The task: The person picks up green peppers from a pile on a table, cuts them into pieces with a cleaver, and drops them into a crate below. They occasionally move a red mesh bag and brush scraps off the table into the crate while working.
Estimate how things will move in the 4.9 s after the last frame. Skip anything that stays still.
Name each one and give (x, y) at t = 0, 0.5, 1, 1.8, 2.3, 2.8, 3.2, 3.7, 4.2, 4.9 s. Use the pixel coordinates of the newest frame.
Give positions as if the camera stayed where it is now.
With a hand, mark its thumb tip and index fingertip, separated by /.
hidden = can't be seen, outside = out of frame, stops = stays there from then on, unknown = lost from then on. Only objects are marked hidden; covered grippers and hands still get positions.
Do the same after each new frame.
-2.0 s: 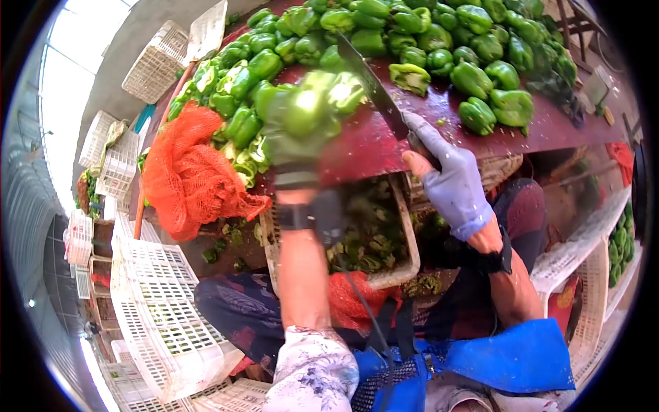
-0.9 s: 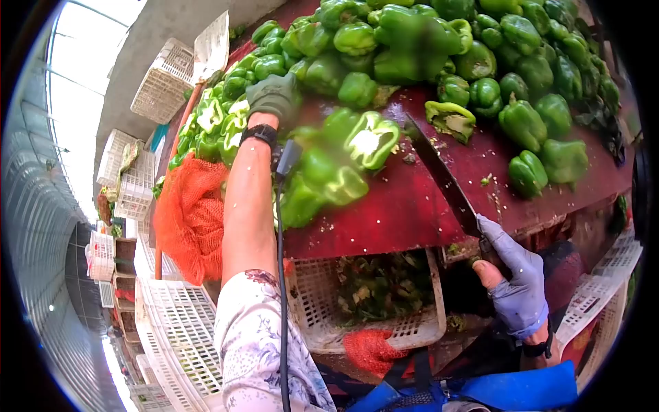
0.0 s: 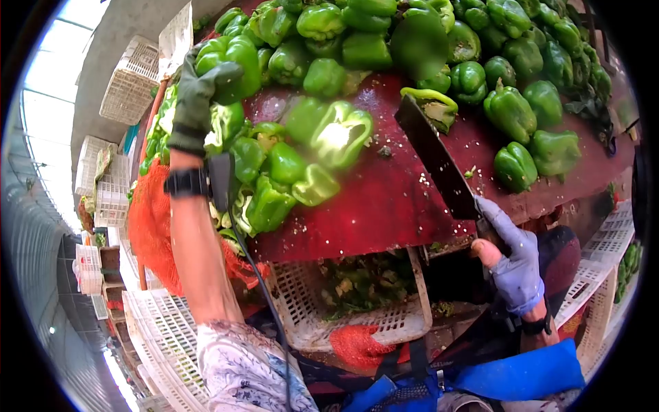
cleaver: (438, 160) (483, 237) (424, 224) (488, 206) (223, 251) (389, 190) (402, 145) (404, 137) stops
green bell pepper: (231, 68) (386, 172) (399, 158) (389, 151) (278, 193) (315, 141) stops
blemished green pepper piece: (432, 107) (432, 107) (432, 107) (428, 124) (418, 108) stops
left hand: (234, 70)/(222, 49) (378, 179)/(366, 171) (375, 194)/(369, 184) (386, 167)/(372, 161) (195, 187)/(164, 188) (182, 180)/(173, 185) (202, 80)/(193, 69) (198, 75)/(195, 68) (208, 64)/(211, 61) (249, 59)/(245, 48)
right hand: (475, 246)/(480, 200) (493, 303)/(507, 259) (455, 271)/(449, 236) (495, 255)/(499, 212) (320, 289)/(282, 251) (447, 252)/(437, 201) (456, 214)/(444, 162) (465, 201)/(450, 153) (463, 198)/(448, 149) (465, 192)/(449, 148)

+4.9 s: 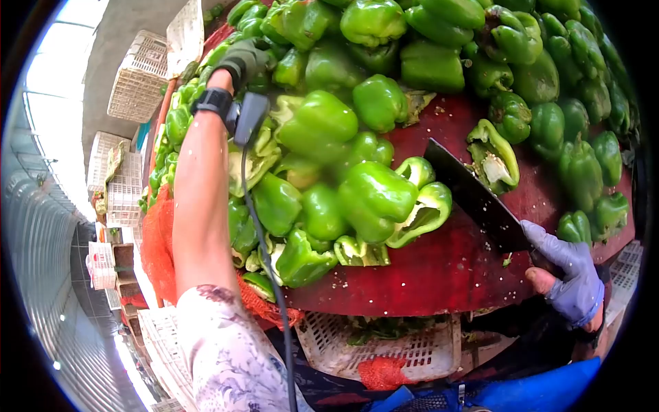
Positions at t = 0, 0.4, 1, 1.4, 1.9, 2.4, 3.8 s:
cleaver: (477, 196) (480, 202) (528, 352) outside (410, 343) (402, 393) (438, 388)
green bell pepper: (259, 60) (226, 72) (429, 295) (428, 309) (400, 299) (383, 307) (354, 343)
left hand: (270, 61)/(265, 46) (213, 56)/(231, 47) (418, 295)/(395, 270) (400, 319)/(381, 278) (370, 319)/(356, 279) (361, 324)/(355, 292) (359, 353)/(305, 320)
right hand: (532, 280)/(528, 227) (533, 278)/(528, 226) (525, 376)/(546, 352) outside (442, 362)/(429, 331) (451, 395)/(442, 374) (454, 397)/(465, 380)

